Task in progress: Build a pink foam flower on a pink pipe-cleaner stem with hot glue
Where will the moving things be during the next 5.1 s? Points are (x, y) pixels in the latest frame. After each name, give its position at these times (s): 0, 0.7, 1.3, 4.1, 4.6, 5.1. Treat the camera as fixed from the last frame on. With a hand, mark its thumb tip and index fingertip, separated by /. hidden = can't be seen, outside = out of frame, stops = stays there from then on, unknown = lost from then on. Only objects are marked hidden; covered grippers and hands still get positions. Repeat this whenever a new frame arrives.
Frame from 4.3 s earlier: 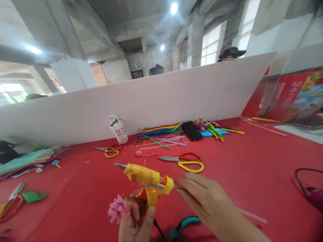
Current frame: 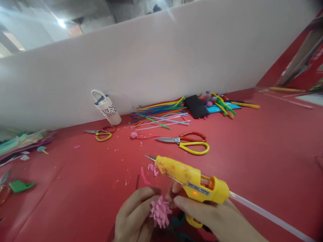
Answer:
yellow hot glue gun: (192, 182) (188, 185) (188, 186) hidden (188, 173) (189, 194)
pink foam flower on pipe-cleaner stem: (160, 212) (165, 217) (165, 215) (168, 191) (170, 190) (168, 196)
left hand: (150, 209)/(162, 202) (157, 212)/(169, 206) (156, 211)/(166, 202) (157, 205)/(166, 196) (159, 214)/(170, 197) (168, 201)/(168, 207)
right hand: (175, 197)/(170, 200) (173, 207)/(170, 208) (173, 197)/(170, 198) unknown

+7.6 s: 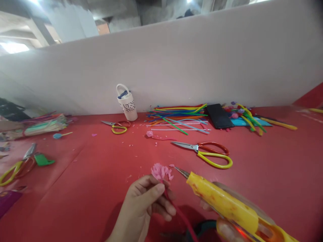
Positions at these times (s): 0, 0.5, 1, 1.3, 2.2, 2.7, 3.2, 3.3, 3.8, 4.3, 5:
yellow hot glue gun: hidden hidden (220, 219) (219, 219) (219, 216) (219, 201) (205, 163) (204, 163) (200, 163) stops
pink foam flower on pipe-cleaner stem: (160, 173) (158, 170) (161, 173) (162, 172) (162, 173) (156, 169) (157, 167) (157, 168) (157, 167) (157, 167) (163, 173)
left hand: (168, 184)/(165, 187) (163, 183)/(157, 187) (166, 184)/(161, 189) (167, 185)/(163, 190) (167, 185)/(163, 189) (162, 179)/(155, 183) (161, 176)/(158, 183) (161, 177)/(158, 184) (162, 176)/(159, 182) (161, 176)/(159, 183) (166, 183)/(163, 190)

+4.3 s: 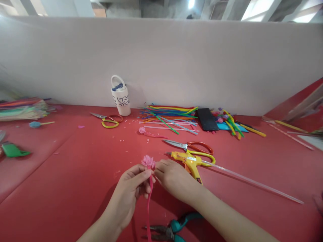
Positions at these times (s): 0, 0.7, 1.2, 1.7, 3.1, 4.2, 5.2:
pink foam flower on pipe-cleaner stem: (148, 163) (154, 168) (156, 171) (156, 170) (149, 192) (148, 196) (149, 196)
small pink foam petal: hidden (162, 162) (159, 176) (160, 175) (159, 189) (159, 195) (160, 195)
left hand: (151, 171)/(149, 177) (156, 178)/(152, 184) (159, 183)/(157, 189) (160, 185)/(157, 191) (150, 191)/(159, 192) (147, 195)/(153, 193) (148, 195)/(155, 192)
right hand: (156, 175)/(158, 180) (169, 167)/(169, 172) (163, 173)/(164, 180) (164, 172)/(165, 181) (159, 194)/(161, 200) (163, 200)/(165, 206) (162, 200)/(165, 206)

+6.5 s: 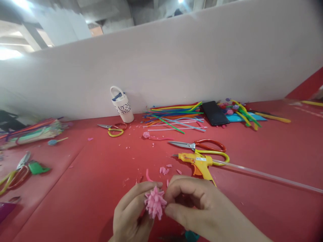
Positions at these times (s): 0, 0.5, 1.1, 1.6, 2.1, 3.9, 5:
yellow hot glue gun: (198, 161) (198, 164) (202, 155) (216, 172) (211, 199) hidden (197, 158)
pink foam flower on pipe-cleaner stem: (155, 202) (152, 197) (150, 170) (153, 170) (154, 172) (149, 169) (151, 169)
left hand: (154, 202)/(160, 198) (150, 196)/(157, 188) (154, 179)/(148, 187) (158, 179)/(153, 185) (160, 181)/(155, 188) (156, 177)/(150, 185) (157, 178)/(154, 186)
right hand: (167, 208)/(166, 214) (203, 169)/(215, 179) (203, 167)/(201, 165) (205, 193)/(200, 187) (193, 205)/(194, 207) unknown

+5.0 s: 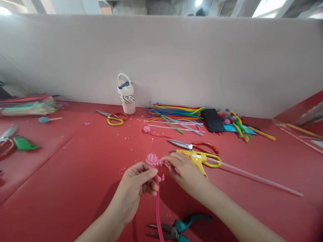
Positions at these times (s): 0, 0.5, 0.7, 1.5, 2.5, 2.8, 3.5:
pink foam flower on pipe-cleaner stem: (152, 161) (161, 169) (161, 171) (162, 172) (158, 193) stops
small pink foam petal: (166, 163) (167, 177) (166, 177) (167, 176) (170, 193) stops
left hand: (157, 170)/(153, 177) (166, 180)/(162, 186) (167, 182)/(164, 187) (169, 185)/(165, 188) (155, 191)/(169, 195) (157, 193)/(166, 194) (154, 192)/(169, 196)
right hand: (173, 166)/(163, 166) (172, 176)/(171, 181) (170, 175)/(169, 181) (173, 176)/(170, 185) (170, 195)/(171, 200) (171, 197)/(174, 203) (171, 197)/(175, 204)

